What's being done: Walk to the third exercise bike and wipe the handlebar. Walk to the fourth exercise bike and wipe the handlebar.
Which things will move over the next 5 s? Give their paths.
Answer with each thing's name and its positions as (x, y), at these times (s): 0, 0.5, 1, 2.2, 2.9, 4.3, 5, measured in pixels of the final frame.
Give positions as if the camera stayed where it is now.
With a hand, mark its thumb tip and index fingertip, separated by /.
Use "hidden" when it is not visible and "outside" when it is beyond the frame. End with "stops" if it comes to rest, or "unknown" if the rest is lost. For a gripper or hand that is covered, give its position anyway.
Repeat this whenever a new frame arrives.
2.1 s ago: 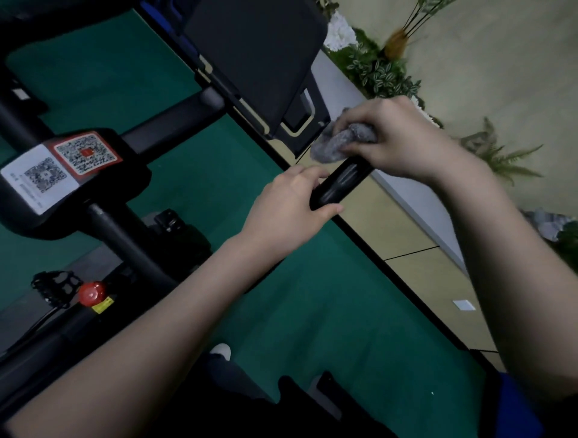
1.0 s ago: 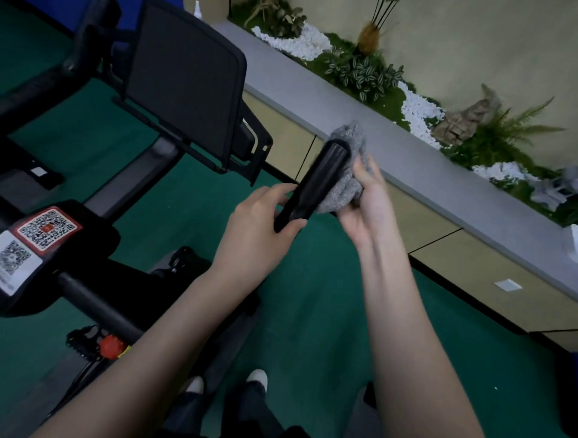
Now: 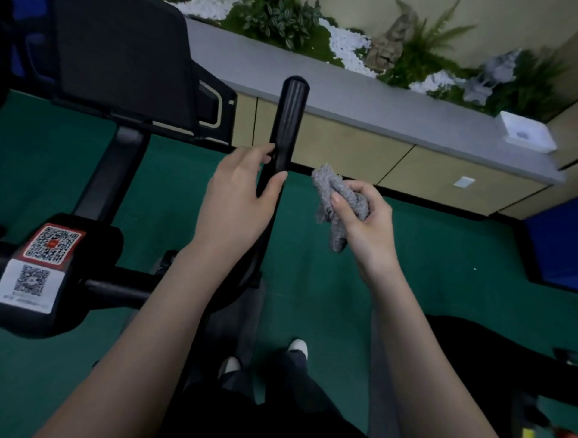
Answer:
grey cleaning cloth: (338, 202) (420, 236) (514, 276) (422, 128) (378, 70) outside outside
left hand: (282, 170)/(273, 142) (360, 217)/(351, 196) (411, 274)/(395, 249) (351, 174)/(330, 172) (322, 137)/(304, 144) (161, 69)/(147, 83) (32, 52)/(16, 70)
right hand: (332, 196)/(336, 189) (415, 229)/(418, 224) (511, 269)/(514, 264) (418, 126)/(419, 119) (372, 69)/(374, 62) outside outside

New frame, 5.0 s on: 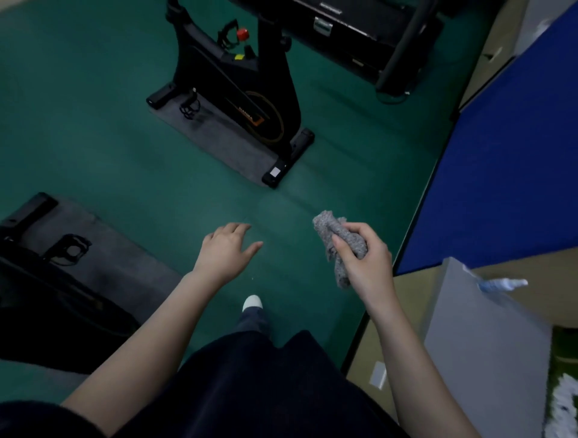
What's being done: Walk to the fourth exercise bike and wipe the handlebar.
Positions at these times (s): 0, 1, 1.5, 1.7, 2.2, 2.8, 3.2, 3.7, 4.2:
grey cleaning cloth: (339, 243) (230, 63) (168, 33) (121, 15) outside outside outside outside outside
left hand: (260, 239)/(247, 221) (175, 130)/(153, 133) (138, 112)/(116, 119) (102, 98)/(80, 108) (15, 91)/outside outside outside outside outside
right hand: (334, 236)/(337, 230) (224, 64)/(223, 55) (164, 36)/(161, 30) (119, 19)/(114, 11) (4, 2)/outside outside outside outside outside

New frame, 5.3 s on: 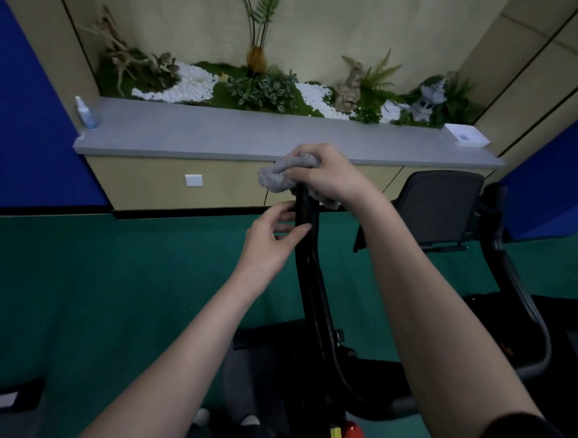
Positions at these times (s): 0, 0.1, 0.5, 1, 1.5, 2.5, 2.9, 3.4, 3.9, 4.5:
grey cleaning cloth: (289, 173) (290, 172) (324, 188) (307, 202) (301, 212) (303, 188) (280, 213) (277, 213) (324, 174) (325, 224)
left hand: (308, 226)/(302, 202) (307, 227)/(301, 202) (301, 233)/(297, 200) (303, 242)/(297, 217) (304, 250)/(297, 227) (300, 252)/(295, 231) (299, 255)/(294, 239) (300, 263)/(298, 249) (303, 255)/(298, 238) (298, 257)/(298, 237)
right hand: (289, 173)/(285, 170) (290, 171)/(287, 170) (323, 186)/(322, 185) (316, 216)/(306, 200) (308, 224)/(302, 210) (301, 192)/(302, 182) (279, 217)/(275, 208) (278, 213)/(278, 205) (331, 168)/(332, 151) (326, 218)/(327, 201)

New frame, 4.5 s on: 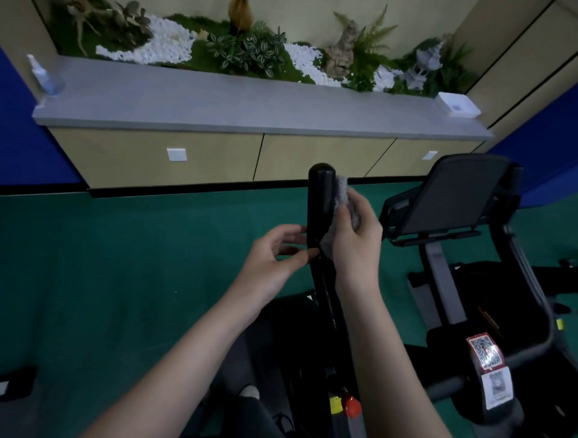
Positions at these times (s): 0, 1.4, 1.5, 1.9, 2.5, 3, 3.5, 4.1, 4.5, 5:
grey cleaning cloth: (340, 213) (335, 253) (329, 237) (340, 252) (357, 288) (347, 293) (343, 261) (363, 330) (331, 265) (329, 248)
left hand: (311, 251)/(312, 229) (306, 255)/(309, 232) (305, 255)/(310, 234) (280, 201)/(288, 183) (338, 220)/(333, 215) (336, 214)/(332, 214) (338, 216)/(331, 216) (337, 214)/(330, 216) (334, 207)/(329, 212) (331, 203)/(330, 210)
right hand: (341, 207)/(341, 187) (337, 254)/(331, 236) (333, 239)/(325, 220) (338, 258)/(332, 239) (349, 278)/(340, 269) (349, 299)/(348, 281) (336, 260)/(340, 251) (358, 334)/(369, 328) (323, 266)/(334, 270) (317, 250)/(330, 251)

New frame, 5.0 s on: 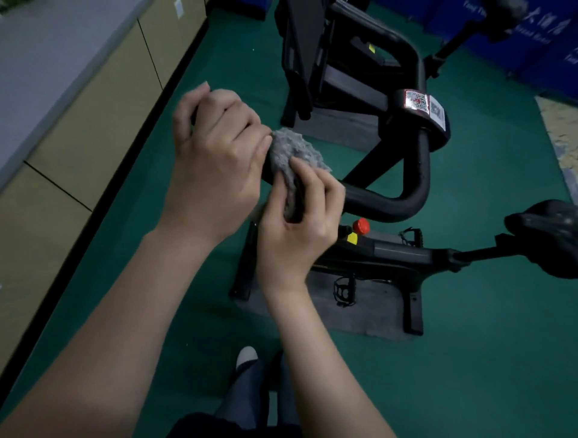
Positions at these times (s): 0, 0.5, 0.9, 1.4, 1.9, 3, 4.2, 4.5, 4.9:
grey cleaning cloth: (294, 164) (334, 195) (302, 239) (265, 217) (276, 222) (407, 235) (385, 184) (419, 195) (443, 190)
left hand: (254, 127)/(252, 135) (257, 128)/(253, 133) (259, 132)/(256, 135) (257, 132)/(253, 133) (260, 128)/(251, 133) (314, 158)/(297, 149) (330, 178)/(318, 173) (359, 181)/(342, 177) (361, 177)/(344, 180)
right hand: (288, 178)/(299, 165) (330, 207)/(342, 197) (304, 227)/(310, 221) (265, 199)/(271, 191) (280, 205)/(288, 199) (402, 224)/(417, 225) (391, 186)/(381, 178) (414, 205)/(426, 192) (435, 202)/(452, 196)

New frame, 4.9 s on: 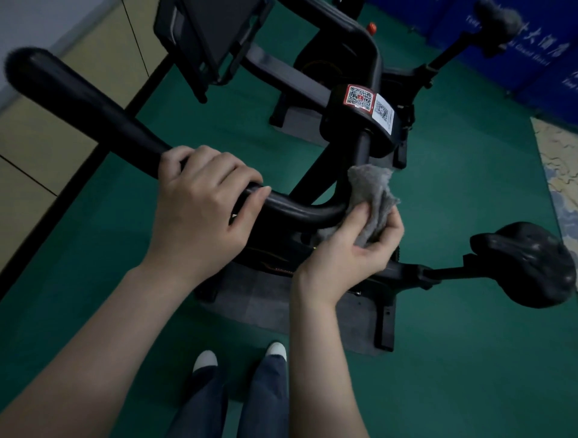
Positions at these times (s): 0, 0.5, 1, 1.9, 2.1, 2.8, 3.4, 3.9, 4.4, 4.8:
grey cleaning cloth: (369, 200) (368, 199) (367, 198) (316, 186) (307, 184) (326, 193) (350, 157) (363, 148) (381, 174) (348, 208)
left hand: (264, 176)/(253, 179) (261, 176)/(251, 177) (262, 176)/(255, 181) (263, 174)/(264, 190) (262, 175)/(264, 191) (256, 175)/(261, 188) (320, 194)/(303, 200) (315, 191)/(300, 206) stops

